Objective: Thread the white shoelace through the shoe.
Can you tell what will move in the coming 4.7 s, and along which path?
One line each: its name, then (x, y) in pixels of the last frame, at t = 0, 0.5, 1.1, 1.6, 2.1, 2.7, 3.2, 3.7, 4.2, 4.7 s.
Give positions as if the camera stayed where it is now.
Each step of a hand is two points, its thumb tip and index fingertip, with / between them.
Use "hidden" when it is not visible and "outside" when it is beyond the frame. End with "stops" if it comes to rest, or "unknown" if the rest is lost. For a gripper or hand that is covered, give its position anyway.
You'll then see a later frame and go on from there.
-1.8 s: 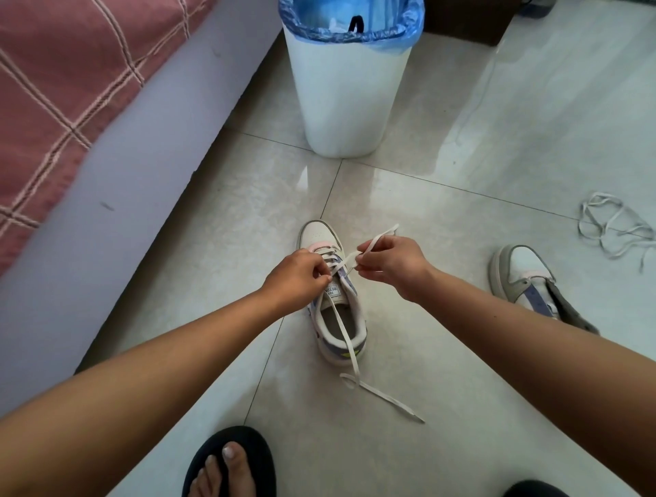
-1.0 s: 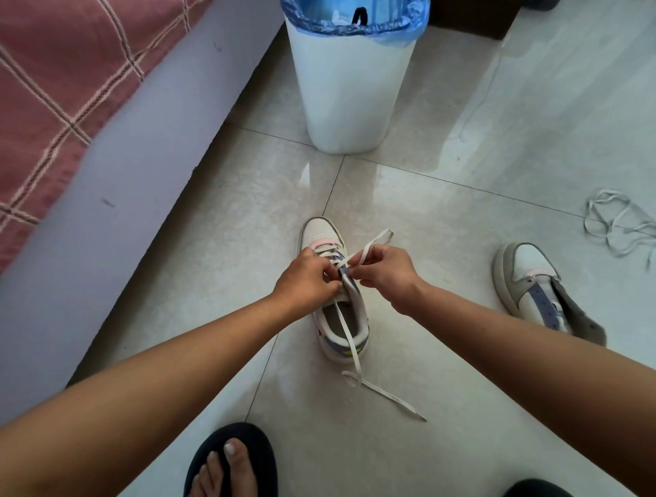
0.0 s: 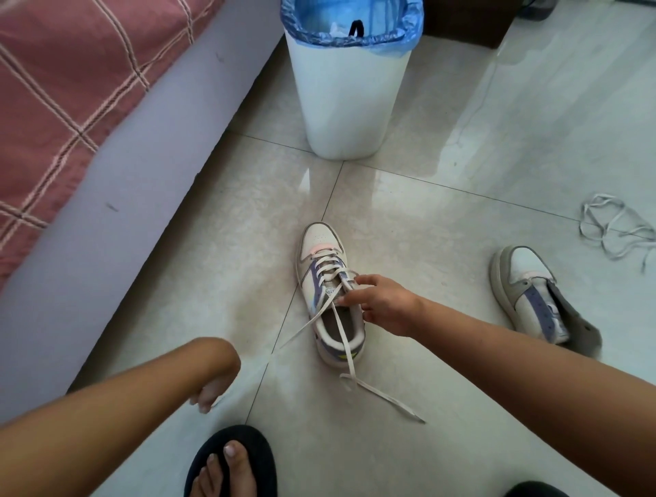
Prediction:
white and purple sneaker: (331, 294) (332, 294) (332, 294) (332, 294) (331, 290) (335, 290) (336, 290) (337, 292) (368, 274) (378, 269)
white shoelace: (334, 292) (336, 280) (338, 283) (337, 284) (333, 297) (325, 283) (325, 284) (324, 283) (349, 266) (361, 268)
left hand: (200, 405)/(194, 397) (337, 285)/(330, 279) (334, 285)/(330, 286) (335, 285)/(330, 289) (301, 366)/(296, 365) (246, 294)/(250, 283) (332, 275)/(317, 285) (314, 281)/(313, 294) (240, 301)/(240, 314) (269, 288)/(275, 294)
right hand: (336, 304)/(342, 285) (364, 261)/(364, 253) (360, 253)/(355, 253) (369, 280)/(374, 275) (351, 292)/(355, 272) (356, 289)/(361, 278) (348, 287)/(348, 281) (341, 271)/(345, 274) (383, 252)/(383, 249) (389, 265)/(392, 259)

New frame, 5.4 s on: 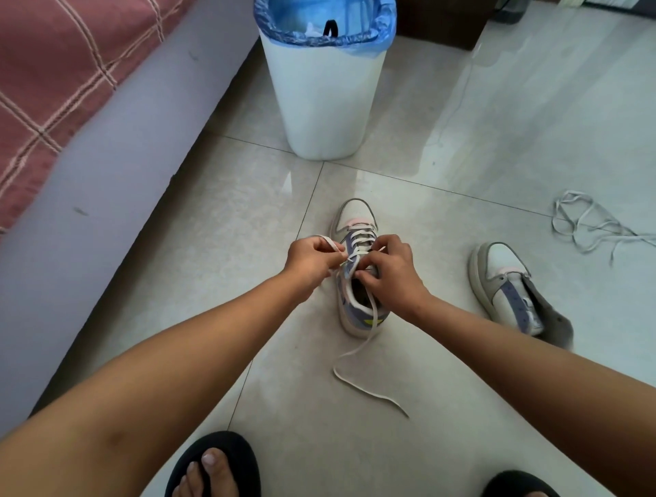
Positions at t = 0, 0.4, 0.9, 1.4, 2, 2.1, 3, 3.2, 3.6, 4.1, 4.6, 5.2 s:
white shoelace: (355, 262) (356, 262) (360, 264) (371, 285) (365, 279) (365, 280) (366, 282) (366, 284) (367, 284) (390, 258) (393, 255) (385, 255)
left hand: (347, 255)/(344, 251) (351, 261)/(348, 258) (354, 277)/(340, 268) (356, 275)/(338, 270) (352, 244)/(351, 253) (351, 246)/(361, 253) (351, 267)/(342, 264) (359, 268)/(358, 254) (352, 295)/(344, 295) (358, 276)/(348, 272) (344, 283)/(326, 289) (325, 267)/(314, 275)
right hand: (358, 271)/(360, 269) (357, 270)/(358, 267) (367, 270)/(371, 269) (472, 418)/(462, 414) (370, 280)/(376, 275) (370, 280)/(377, 279) (364, 306)/(377, 318) (370, 293)/(366, 302) (363, 287)/(371, 290) (450, 244)/(450, 244) (512, 249)/(512, 246) (562, 249)/(564, 265)

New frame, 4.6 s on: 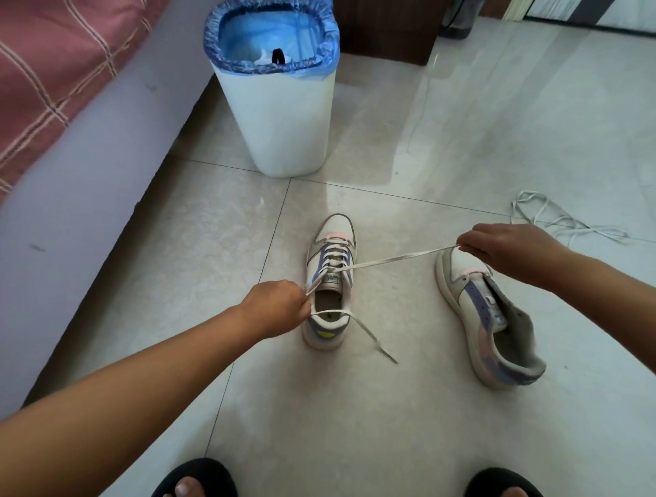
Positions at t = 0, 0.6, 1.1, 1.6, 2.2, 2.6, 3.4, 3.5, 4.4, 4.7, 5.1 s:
white and purple sneaker: (331, 281) (331, 281) (331, 282) (331, 281) (336, 285) (335, 286) (331, 284) (330, 284) (308, 277) stops
white shoelace: (357, 265) (351, 266) (349, 269) (351, 271) (364, 274) (343, 270) (344, 277) (345, 275) (335, 260) (340, 259) (331, 262)
left hand: (311, 296)/(295, 304) (292, 282)/(282, 291) (340, 269)/(338, 281) (330, 286)/(328, 284) (319, 299)/(317, 292) (328, 288)/(316, 273) (316, 289)/(310, 272) (316, 289)/(311, 274) (295, 281)/(286, 268) (297, 280)/(288, 267) (310, 271)/(299, 257)
right hand: (467, 251)/(466, 248) (516, 247)/(518, 261) (373, 269)/(377, 268) (411, 272)/(405, 263) (547, 299)/(532, 287) (357, 281)/(356, 261) (357, 282)/(365, 287) (359, 275)/(366, 285) (466, 234)/(463, 240) (522, 228)/(522, 226) (452, 263)/(450, 276)

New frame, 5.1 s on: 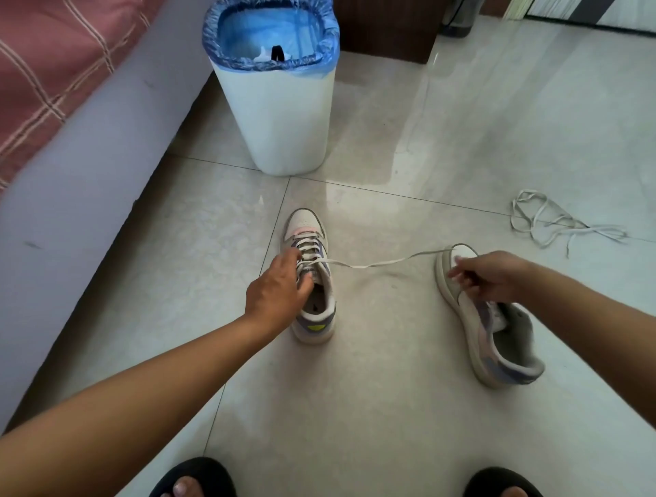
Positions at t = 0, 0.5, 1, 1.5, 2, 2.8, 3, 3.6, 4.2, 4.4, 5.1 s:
white shoelace: (329, 261) (323, 255) (320, 257) (319, 256) (318, 253) (314, 277) (314, 278) (314, 276) (319, 275) (320, 276) (311, 293)
left hand: (309, 271)/(297, 256) (312, 266)/(308, 264) (314, 266)/(311, 260) (314, 266)/(311, 263) (313, 268)/(310, 268) (280, 299)/(288, 311) (279, 301)/(283, 312) (294, 305)/(288, 316) (286, 302)/(279, 313) (284, 302)/(277, 313) (245, 368)/(242, 371)
right hand: (451, 263)/(449, 276) (337, 263)/(340, 252) (328, 268)/(332, 260) (324, 271)/(331, 260) (318, 265)/(324, 265) (325, 260)/(329, 263) (339, 241)/(337, 247) (330, 280)/(338, 273) (354, 238)/(361, 251) (362, 234)/(367, 253) (330, 294)/(345, 282)

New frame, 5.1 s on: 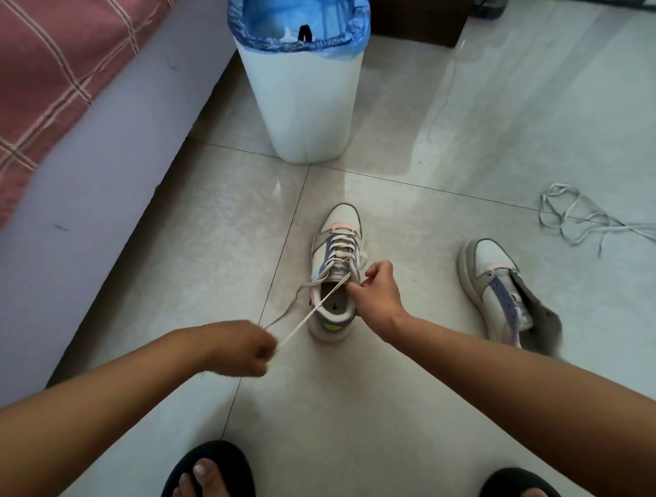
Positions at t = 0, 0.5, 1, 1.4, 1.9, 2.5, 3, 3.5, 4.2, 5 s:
white and purple sneaker: (336, 273) (334, 272) (340, 284) (340, 286) (344, 289) (346, 287) (345, 291) (345, 291) (349, 286) (349, 284)
white shoelace: (331, 283) (330, 280) (336, 292) (333, 296) (341, 290) (342, 288) (341, 296) (341, 296) (342, 289) (343, 290)
left hand: (264, 355)/(261, 358) (326, 278)/(315, 276) (341, 274)/(331, 296) (341, 245)/(338, 242) (339, 248)/(340, 251) (338, 246)/(339, 250) (343, 255)/(337, 248) (333, 263)/(339, 261) (344, 244)/(339, 254) (340, 259)/(336, 262)
right hand: (350, 284)/(365, 273) (342, 278)/(352, 259) (359, 281)/(364, 269) (352, 249)/(359, 248) (360, 254)/(361, 257) (351, 249)/(351, 252) (356, 252)/(362, 258) (362, 272)/(360, 265) (352, 251)/(361, 259) (351, 262)/(364, 276)

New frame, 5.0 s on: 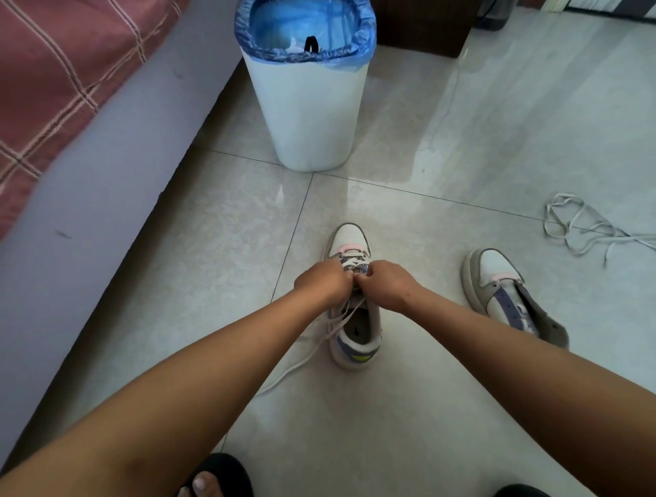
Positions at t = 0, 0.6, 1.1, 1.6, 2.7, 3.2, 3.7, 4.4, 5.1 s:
white shoelace: (346, 301) (351, 290) (350, 291) (348, 292) (347, 290) (346, 295) (355, 284) (360, 297) (360, 298)
left hand: (344, 270)/(340, 272) (340, 266)/(337, 273) (358, 253)/(354, 266) (349, 258)/(349, 273) (336, 280)/(334, 288) (352, 269)/(348, 280) (356, 301)/(333, 296) (345, 312)/(325, 293) (371, 299)/(339, 277)
right hand: (355, 272)/(368, 287) (375, 270)/(378, 281) (369, 264)/(373, 271) (363, 262)/(368, 271) (375, 283)/(379, 293) (363, 270)/(368, 279) (368, 301)/(378, 327) (364, 298)/(367, 314) (350, 337)/(360, 379)

